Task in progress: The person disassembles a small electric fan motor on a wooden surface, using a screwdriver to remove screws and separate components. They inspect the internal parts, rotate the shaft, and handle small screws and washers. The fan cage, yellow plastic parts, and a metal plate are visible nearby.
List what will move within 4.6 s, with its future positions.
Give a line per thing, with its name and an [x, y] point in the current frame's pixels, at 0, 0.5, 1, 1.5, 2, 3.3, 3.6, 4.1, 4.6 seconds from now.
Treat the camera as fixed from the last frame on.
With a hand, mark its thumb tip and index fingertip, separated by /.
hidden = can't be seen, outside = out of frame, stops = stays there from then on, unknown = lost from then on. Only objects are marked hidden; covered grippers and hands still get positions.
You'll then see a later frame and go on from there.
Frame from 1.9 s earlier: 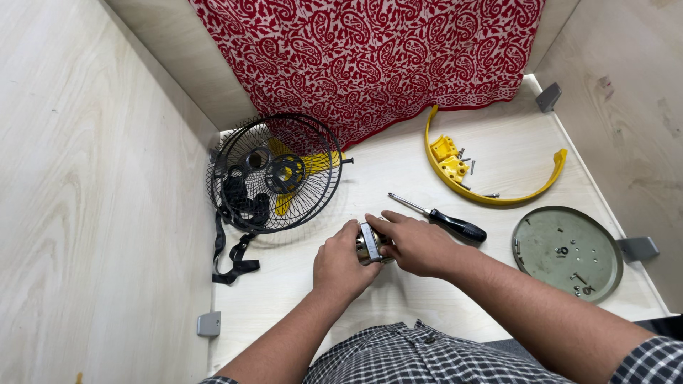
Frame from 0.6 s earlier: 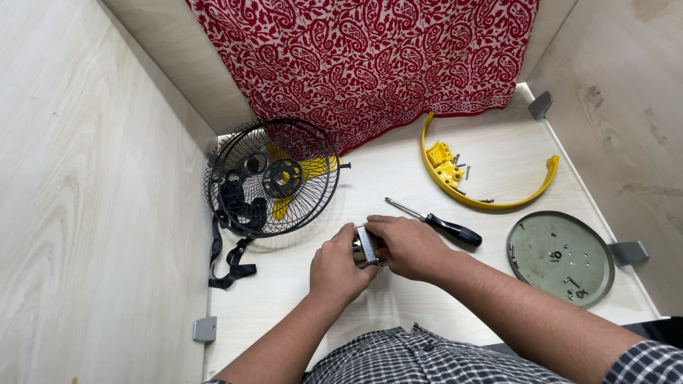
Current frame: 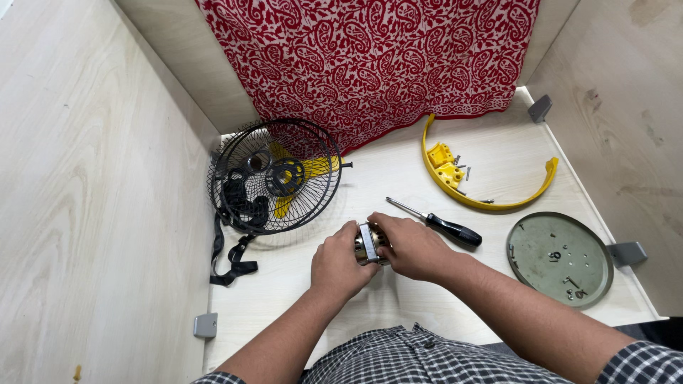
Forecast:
left hand: [376, 270]/[358, 232] [373, 268]/[358, 233] [373, 272]/[358, 229] [374, 273]/[359, 238] [386, 262]/[362, 243] [387, 261]/[375, 238] [387, 259]/[374, 233] [389, 259]/[375, 240] [390, 258]/[373, 234]
right hand: [382, 254]/[375, 224] [378, 252]/[368, 220] [377, 233]/[373, 224] [374, 226]/[375, 224] [381, 228]/[382, 229] [385, 232]/[390, 232] [386, 235]/[390, 231] [385, 226]/[389, 229] [389, 240]/[384, 232]

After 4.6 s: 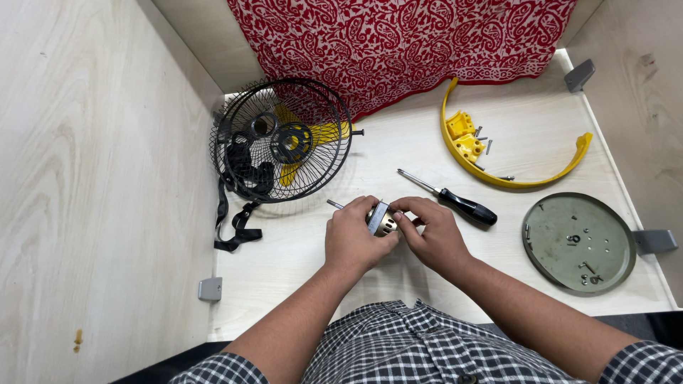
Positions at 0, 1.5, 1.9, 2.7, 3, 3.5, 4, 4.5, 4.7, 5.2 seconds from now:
right hand: [395, 217]/[390, 207] [389, 213]/[388, 206] [391, 212]/[388, 205] [391, 210]/[388, 206] [392, 212]/[389, 207] [403, 232]/[399, 213] [404, 222]/[401, 211] [399, 213]/[402, 213] stops

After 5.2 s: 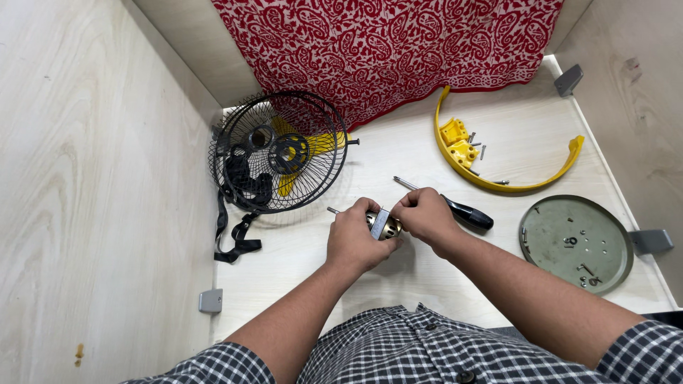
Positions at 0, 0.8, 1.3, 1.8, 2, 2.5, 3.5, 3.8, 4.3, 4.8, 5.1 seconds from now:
metal fan motor with shaft: [381, 225] [381, 225] [380, 224] [378, 226] [379, 226] [380, 233] [386, 210] [387, 209] [382, 207] stops
left hand: [401, 246]/[377, 213] [396, 245]/[375, 213] [398, 247]/[375, 213] [390, 230]/[347, 200] [368, 206]/[341, 223] [377, 218]/[370, 230] [385, 235]/[389, 188] [401, 235]/[380, 181] [389, 216]/[373, 193] [353, 196]/[383, 195] [350, 192]/[391, 193]
right hand: [395, 213]/[396, 218] [396, 211]/[399, 215] [398, 212]/[400, 216] [409, 223]/[407, 219] [406, 226]/[406, 211] [395, 236]/[396, 217] [422, 224]/[420, 203] [414, 232]/[412, 210] [417, 228]/[414, 209] [411, 211]/[404, 196] [407, 205]/[402, 202]

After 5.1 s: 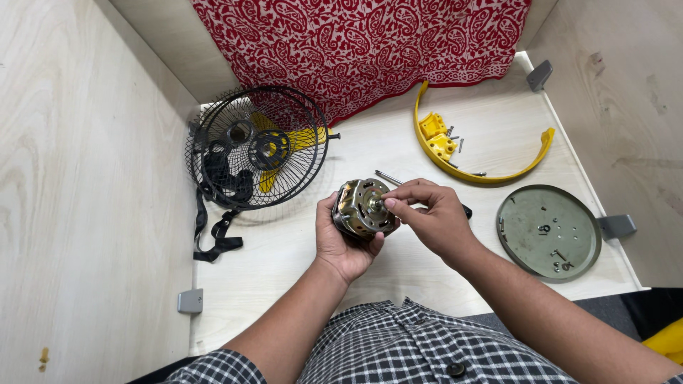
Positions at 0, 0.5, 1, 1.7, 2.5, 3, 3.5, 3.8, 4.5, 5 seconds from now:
metal fan motor with shaft: [364, 209] [364, 210] [371, 208] [405, 206] [423, 209] [420, 210] [416, 207] [412, 209] [404, 210] [401, 206]
left hand: [332, 191]/[374, 191] [335, 193]/[378, 196] [344, 188]/[385, 191] [355, 190]/[382, 187] [381, 209]/[378, 223] [378, 211]/[368, 229] [382, 189]/[382, 227] [382, 185]/[385, 220] [371, 198]/[365, 230] [365, 192]/[361, 223]
right hand: [390, 204]/[385, 200] [387, 206]/[388, 206] [392, 206]/[394, 202] [399, 234]/[407, 189] [417, 242]/[420, 189] [417, 247]/[415, 188] [412, 238]/[408, 181] [405, 241]/[404, 186] [396, 245]/[400, 188] [391, 242]/[397, 184]

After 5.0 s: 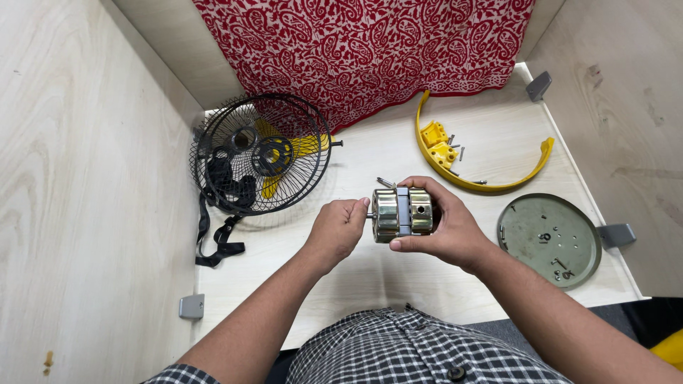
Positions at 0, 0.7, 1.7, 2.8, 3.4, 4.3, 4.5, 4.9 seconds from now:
metal fan motor with shaft: [402, 213] [398, 219] [382, 221] [380, 224] [379, 222] [374, 214] [375, 219] [375, 219]
small metal screw with nut: [479, 181] [479, 181] [479, 181] hidden hidden [434, 176] [412, 187] [399, 206]
left hand: [367, 199]/[362, 230] [375, 197]/[371, 224] [389, 248]/[370, 201] [390, 247]/[388, 199] [390, 246]/[385, 193] [404, 217]/[367, 178] [390, 197]/[377, 189] [398, 217]/[399, 210]
right hand: [392, 249]/[399, 191] [388, 257]/[407, 191] [383, 250]/[392, 197] [473, 178]/[471, 172] [482, 179]/[476, 171] [433, 184]/[430, 180] [411, 198]/[404, 194] [409, 203]/[403, 206]

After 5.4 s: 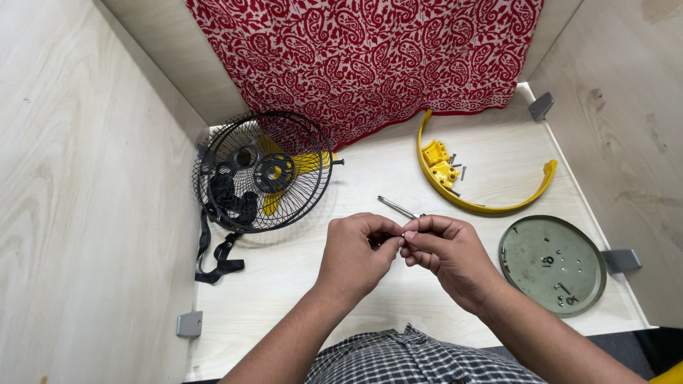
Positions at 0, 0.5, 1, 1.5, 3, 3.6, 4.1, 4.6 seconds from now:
left hand: [398, 237]/[402, 232] [396, 241]/[399, 238] [395, 224]/[387, 240] [408, 239]/[406, 232] [397, 224]/[394, 236] [400, 223]/[401, 232] [395, 213]/[400, 249] [395, 215]/[396, 253]

